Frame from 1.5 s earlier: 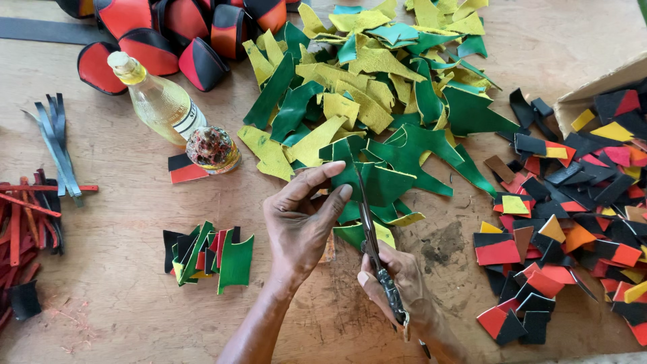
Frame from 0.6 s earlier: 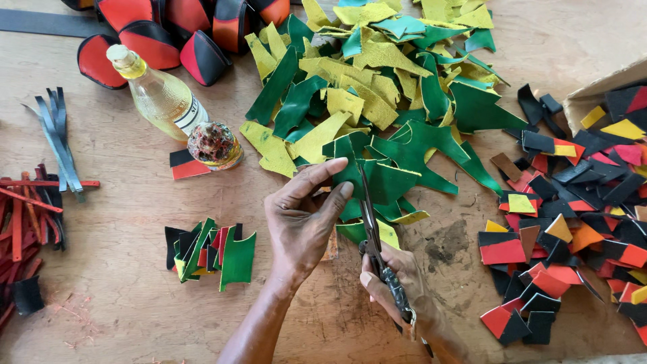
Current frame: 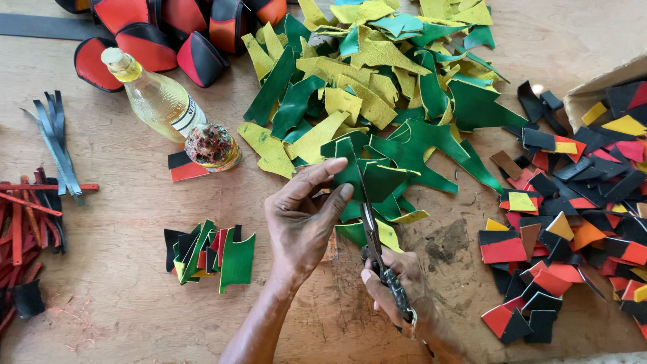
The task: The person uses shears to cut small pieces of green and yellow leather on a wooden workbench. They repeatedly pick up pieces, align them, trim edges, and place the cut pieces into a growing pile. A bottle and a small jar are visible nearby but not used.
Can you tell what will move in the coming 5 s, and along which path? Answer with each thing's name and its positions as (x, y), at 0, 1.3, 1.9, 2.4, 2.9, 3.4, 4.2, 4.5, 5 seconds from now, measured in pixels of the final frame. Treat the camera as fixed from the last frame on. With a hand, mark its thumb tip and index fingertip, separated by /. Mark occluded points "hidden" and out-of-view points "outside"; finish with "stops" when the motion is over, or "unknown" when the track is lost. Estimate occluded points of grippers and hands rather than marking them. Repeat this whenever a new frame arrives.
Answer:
black-handled metal shears: (374, 248) (379, 241) (378, 239) (382, 242) (423, 182) stops
small green leather piece: (347, 172) (364, 175) (367, 179) (370, 183) (375, 201) (372, 216) (351, 210) stops
green and yellow leather offcut: (388, 182) (395, 182) (397, 188) (397, 195) (404, 210) hidden hidden hidden hidden
orange and black leather patch: hidden hidden hidden hidden hidden (314, 213) (331, 219) stops
worn brown rectangular template: hidden (323, 201) (323, 201) (323, 201) (323, 201) (323, 201) (347, 217) (342, 215) (342, 213)
left hand: (349, 192)/(341, 161) (365, 196)/(359, 166) (369, 200)/(362, 164) (371, 202)/(366, 165) (369, 221)/(355, 163) (323, 223)/(297, 193) (342, 221)/(339, 202) (339, 215)/(335, 204) (338, 211)/(335, 199)
right hand: (362, 270)/(366, 274) (366, 261)/(370, 259) (365, 268)/(369, 253) (369, 253)/(377, 264) (427, 217)/(447, 182) (384, 219)/(377, 203) (362, 211)/(364, 199) (355, 213)/(360, 198) (352, 213)/(356, 195)

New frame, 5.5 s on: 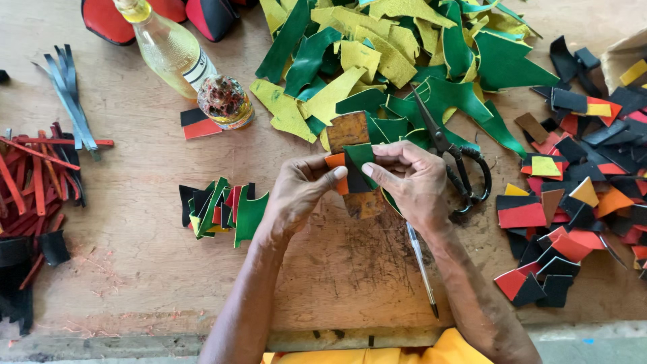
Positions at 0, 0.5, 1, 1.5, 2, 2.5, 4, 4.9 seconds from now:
small green leather piece: (361, 162) (360, 163) (361, 166) (361, 168) (360, 167) (362, 168) (372, 140) (360, 116)
orange and black leather patch: (345, 174) (344, 176) (345, 179) (344, 180) (344, 179) (344, 181) (363, 163) (359, 142)
worn brown rectangular template: (355, 166) (354, 166) (352, 168) (352, 169) (351, 168) (352, 170) (363, 149) (357, 129)
left hand: (345, 172)/(348, 161) (342, 171)/(346, 162) (343, 173)/(345, 166) (344, 175)/(345, 171) (346, 175)/(346, 168) (348, 174)/(346, 170) (301, 147)/(340, 158) (333, 155)/(343, 140)
right hand: (367, 169)/(373, 148) (368, 170)/(372, 149) (368, 173)/(373, 152) (368, 173)/(373, 153) (367, 173)/(373, 151) (369, 173)/(375, 158) (384, 155)/(390, 141) (375, 130)/(379, 111)

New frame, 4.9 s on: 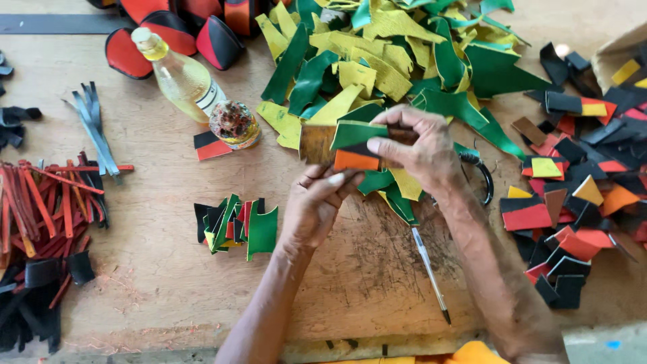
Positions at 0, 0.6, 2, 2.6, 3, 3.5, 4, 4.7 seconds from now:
small green leather piece: (357, 135) (334, 155) (337, 153) (352, 149) (337, 159) (324, 150) (328, 152) (349, 171)
orange and black leather patch: (357, 159) (340, 179) (341, 178) (349, 171) (338, 181) (331, 170) (334, 172) (352, 199)
worn brown rectangular template: (352, 147) (334, 167) (334, 166) (348, 162) (335, 169) (323, 163) (327, 165) (345, 185)
left hand: (334, 173)/(342, 158) (328, 169)/(327, 163) (324, 170)/(324, 154) (271, 163)/(330, 150) (322, 168)/(321, 158) (309, 162)/(310, 156) (313, 165)/(313, 157) (346, 177)/(347, 170)
right hand: (371, 148)/(374, 130) (349, 175)/(345, 140) (350, 168)/(352, 146) (365, 162)/(369, 143) (352, 194)/(352, 151) (443, 146)/(460, 118) (436, 153)/(448, 131) (364, 183)/(369, 163)

